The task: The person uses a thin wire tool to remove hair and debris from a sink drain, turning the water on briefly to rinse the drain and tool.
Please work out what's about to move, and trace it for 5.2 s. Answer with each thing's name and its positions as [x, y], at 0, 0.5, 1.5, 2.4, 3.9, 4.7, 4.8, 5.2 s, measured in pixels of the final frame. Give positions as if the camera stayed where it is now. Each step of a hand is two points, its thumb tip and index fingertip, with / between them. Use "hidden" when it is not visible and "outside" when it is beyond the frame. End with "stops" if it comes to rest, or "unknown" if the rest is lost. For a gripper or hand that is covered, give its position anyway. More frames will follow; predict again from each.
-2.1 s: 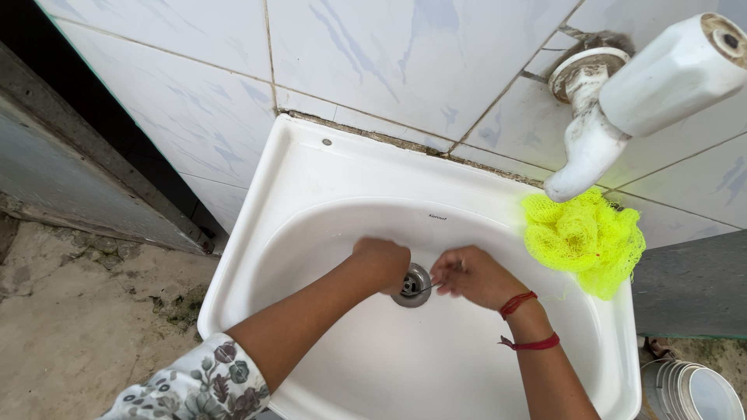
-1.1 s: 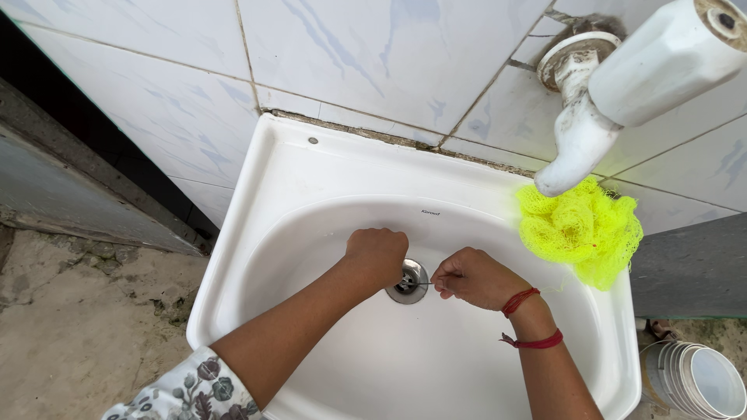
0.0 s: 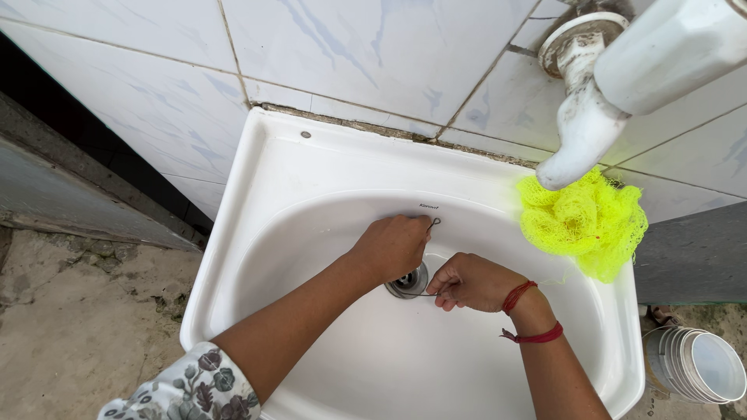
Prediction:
thin U-shaped wire tool: [403, 292] [402, 290] [398, 289] [406, 249] [408, 246] [406, 247] stops
left hand: [424, 236]/[416, 242] [429, 235]/[411, 248] [417, 262]/[417, 253] [384, 283]/[379, 284] [364, 284]/[390, 248] [363, 289]/[389, 252] [360, 287]/[389, 251] [353, 284]/[382, 246]
right hand: [451, 292]/[432, 295] [446, 291]/[432, 294] [421, 294]/[418, 298] [447, 265]/[438, 257] [445, 288]/[423, 260] [431, 288]/[418, 261] [429, 288]/[417, 262] [421, 290]/[411, 265]

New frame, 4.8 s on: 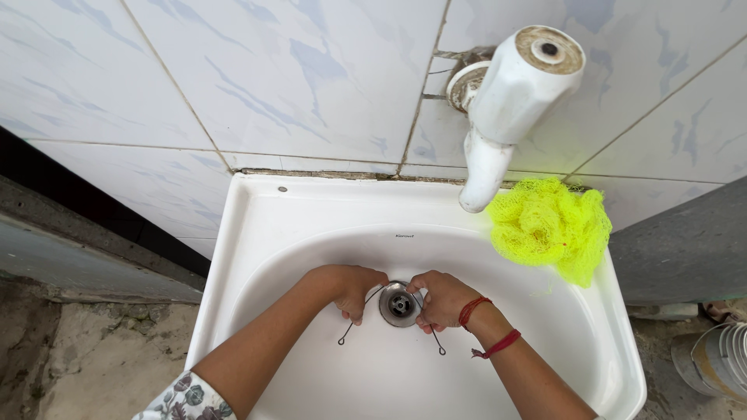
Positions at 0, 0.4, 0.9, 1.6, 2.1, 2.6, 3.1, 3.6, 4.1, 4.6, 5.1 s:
thin U-shaped wire tool: [397, 281] [394, 283] [393, 282] [393, 282] [396, 285] [406, 280] [415, 260] [410, 257] [413, 261] [420, 267] [433, 270]
white tap knob: [526, 83] [526, 83] [526, 83] [526, 83] [526, 83] [526, 83] [514, 73] [533, 65] [525, 70] [519, 73] [519, 73]
left hand: [354, 324]/[383, 286] [348, 321]/[377, 282] [354, 321]/[385, 291] [349, 320]/[375, 291] [362, 307]/[380, 288] [402, 278]/[402, 282] [406, 264]/[414, 267] [413, 261]/[409, 268] [414, 262]/[410, 270] [416, 269]/[417, 276] [423, 273]/[425, 271]
right hand: [420, 320]/[409, 295] [413, 322]/[405, 298] [418, 319]/[406, 297] [414, 321]/[405, 297] [411, 327]/[404, 301] [433, 284]/[428, 248] [440, 53]/[474, 42] [489, 62]/[510, 60] [480, 87]/[520, 49] [549, 110]/[593, 58] [432, 237]/[418, 233]

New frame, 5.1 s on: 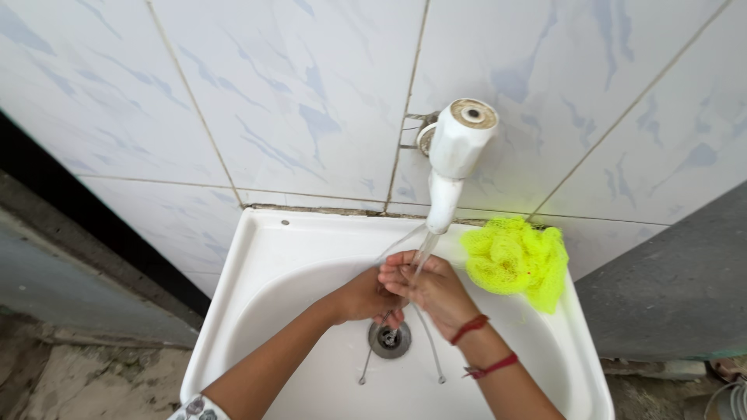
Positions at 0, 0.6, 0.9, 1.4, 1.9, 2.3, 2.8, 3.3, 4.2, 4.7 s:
thin U-shaped wire tool: [407, 299] [403, 280] [388, 263] [396, 252] [397, 249] [396, 259] [395, 294] [391, 311] [384, 314] [384, 311]
left hand: [399, 301]/[401, 300] [397, 279]/[400, 280] [385, 272]/[384, 276] [391, 259]/[400, 257] [390, 255]/[400, 249] [384, 269]/[396, 259] [383, 321]/[385, 306] [368, 328]/[376, 320] [356, 337]/[359, 342] [355, 343]/[358, 344]
right hand: [403, 267]/[392, 264] [408, 280]/[407, 285] [391, 283]/[384, 284] [396, 274]/[389, 273] [401, 276]/[394, 274] [400, 279]/[395, 285] [418, 316]/[414, 319] [409, 328]/[407, 323] [408, 337]/[404, 345] [401, 352]/[407, 355]

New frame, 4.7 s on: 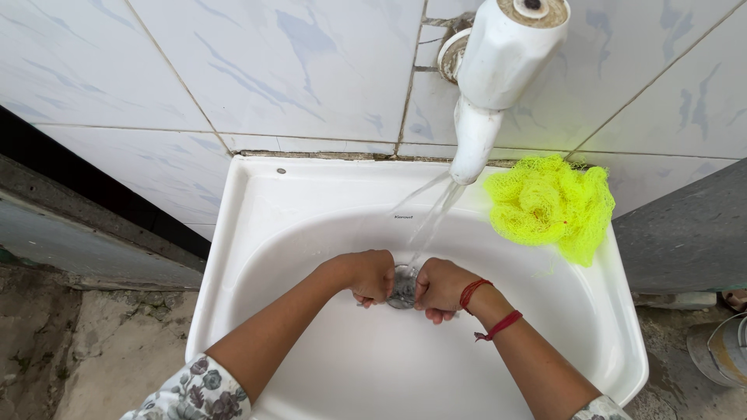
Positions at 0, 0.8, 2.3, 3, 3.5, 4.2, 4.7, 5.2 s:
thin U-shaped wire tool: [404, 266] [407, 272] [401, 273] [414, 313] [414, 313] [417, 299] [417, 247] [419, 234]
left hand: [372, 297]/[376, 299] [377, 303]/[381, 303] [375, 287]/[379, 291] [399, 271]/[394, 274] [429, 247]/[438, 253] [400, 298]/[400, 295] [409, 250]/[413, 250] [414, 235]/[409, 247]
right hand: [422, 306]/[428, 309] [425, 313]/[430, 314] [430, 292]/[427, 301] [424, 222]/[414, 232] [445, 225]/[431, 223] [416, 184]/[412, 199] [423, 247]/[424, 250] [432, 229]/[430, 242]

